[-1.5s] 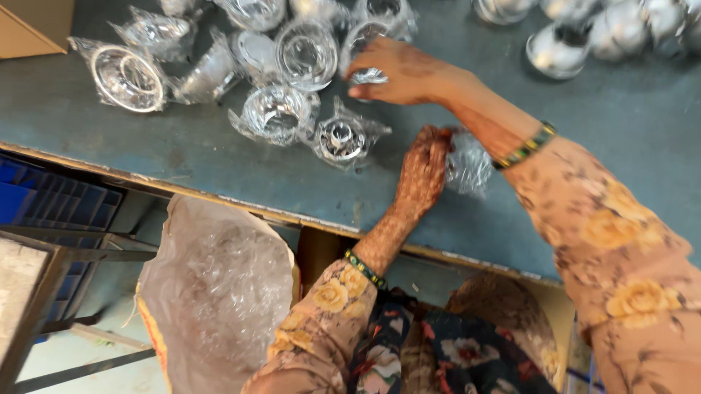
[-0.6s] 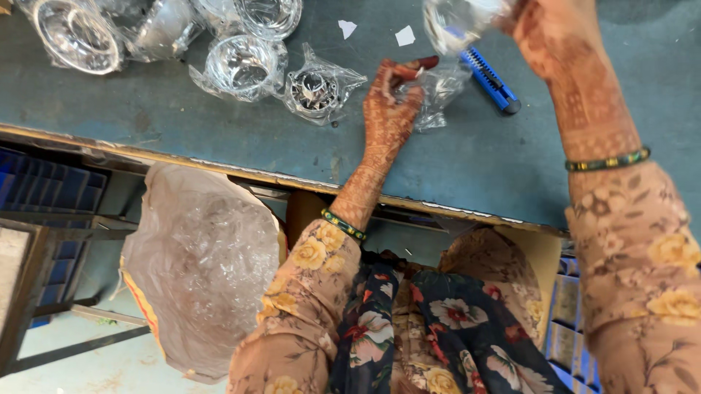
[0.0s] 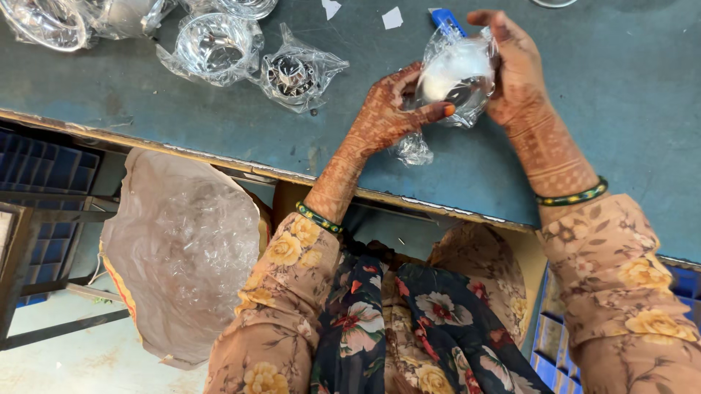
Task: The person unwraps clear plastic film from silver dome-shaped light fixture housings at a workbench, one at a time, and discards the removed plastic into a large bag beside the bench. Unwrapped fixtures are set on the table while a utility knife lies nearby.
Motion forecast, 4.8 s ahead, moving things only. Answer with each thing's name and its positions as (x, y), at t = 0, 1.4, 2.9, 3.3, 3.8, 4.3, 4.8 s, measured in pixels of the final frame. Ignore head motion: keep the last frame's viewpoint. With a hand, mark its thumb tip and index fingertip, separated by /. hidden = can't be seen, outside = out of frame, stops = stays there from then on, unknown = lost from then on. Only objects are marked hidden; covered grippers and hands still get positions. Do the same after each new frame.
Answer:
silver dome-shaped housing: (457, 77) (351, 39) (421, 53) (428, 52) (377, 53) (356, 54) (359, 49)
clear plastic wrapper: (457, 74) (349, 35) (423, 44) (430, 42) (383, 39) (361, 42) (363, 37)
crumpled clear plastic film: (412, 146) (374, 121) (403, 134) (409, 130) (379, 135) (362, 137) (366, 135)
blue utility knife: (451, 26) (486, 49) hidden hidden (427, 76) (416, 82) (423, 69)
left hand: (452, 113)/(446, 73) (329, 62)/(369, 42) (376, 51)/(410, 43) (380, 47)/(417, 38) (368, 54)/(409, 43) (342, 66)/(390, 45) (342, 58)/(383, 47)
right hand: (503, 18)/(473, 24) (488, 65)/(498, 44) (437, 87)/(441, 65) (443, 82)/(442, 66) (428, 86)/(430, 73) (416, 91)/(420, 78) (422, 82)/(428, 66)

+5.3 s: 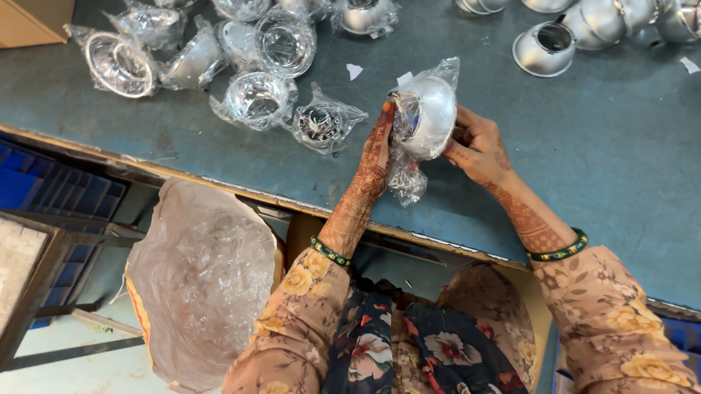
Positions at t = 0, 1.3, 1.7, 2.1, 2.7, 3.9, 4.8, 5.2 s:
silver dome-shaped housing: (424, 117) (434, 125) (433, 121) (438, 126) (435, 119) (474, 127) (465, 161) (468, 144)
clear plastic wrapper: (426, 109) (437, 118) (436, 114) (442, 120) (436, 113) (474, 121) (467, 153) (469, 134)
crumpled clear plastic film: (406, 182) (402, 185) (403, 182) (404, 186) (408, 182) (418, 188) (396, 209) (405, 203)
left hand: (386, 108)/(409, 108) (400, 108)/(418, 110) (403, 105)/(419, 108) (406, 108)/(420, 111) (405, 107)/(418, 107) (439, 135)/(440, 131) (429, 179)/(445, 136) (446, 161)/(448, 144)
right hand: (435, 139)/(431, 112) (443, 138)/(446, 115) (438, 143)/(443, 125) (442, 140)/(442, 124) (475, 118)/(483, 104) (523, 91)/(486, 88) (473, 112)/(469, 121) (503, 84)/(510, 99)

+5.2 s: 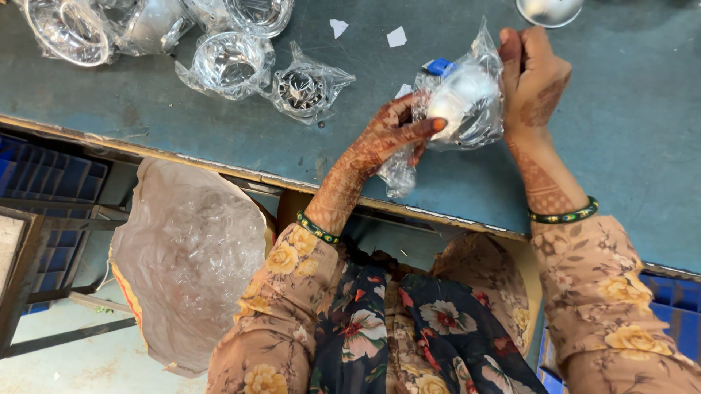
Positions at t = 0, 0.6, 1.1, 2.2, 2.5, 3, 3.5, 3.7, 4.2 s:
silver dome-shaped housing: (464, 106) (449, 84) (446, 65) (446, 43) (435, 51) (431, 51) (422, 60) (427, 55) outside
clear plastic wrapper: (466, 95) (444, 75) (440, 72) (452, 63) (451, 66) (459, 81) (448, 143) (449, 143) (488, 86)
crumpled clear plastic film: (398, 173) (407, 149) (412, 148) (406, 159) (409, 154) (408, 157) (402, 150) (405, 149) (421, 146)
left hand: (441, 126)/(443, 108) (423, 88)/(409, 73) (421, 82)/(412, 65) (429, 98)/(411, 65) (428, 98)/(422, 85) (417, 99)/(410, 77) (407, 88)/(404, 84) (406, 89)/(401, 77) (425, 88)/(422, 83)
right hand: (504, 36)/(510, 54) (476, 75)/(473, 48) (446, 77)/(469, 46) (497, 52)/(488, 22) (488, 59)/(471, 36) (508, 43)/(507, 51) (438, 99)/(458, 60) (448, 93)/(452, 75) (581, 3)/outside

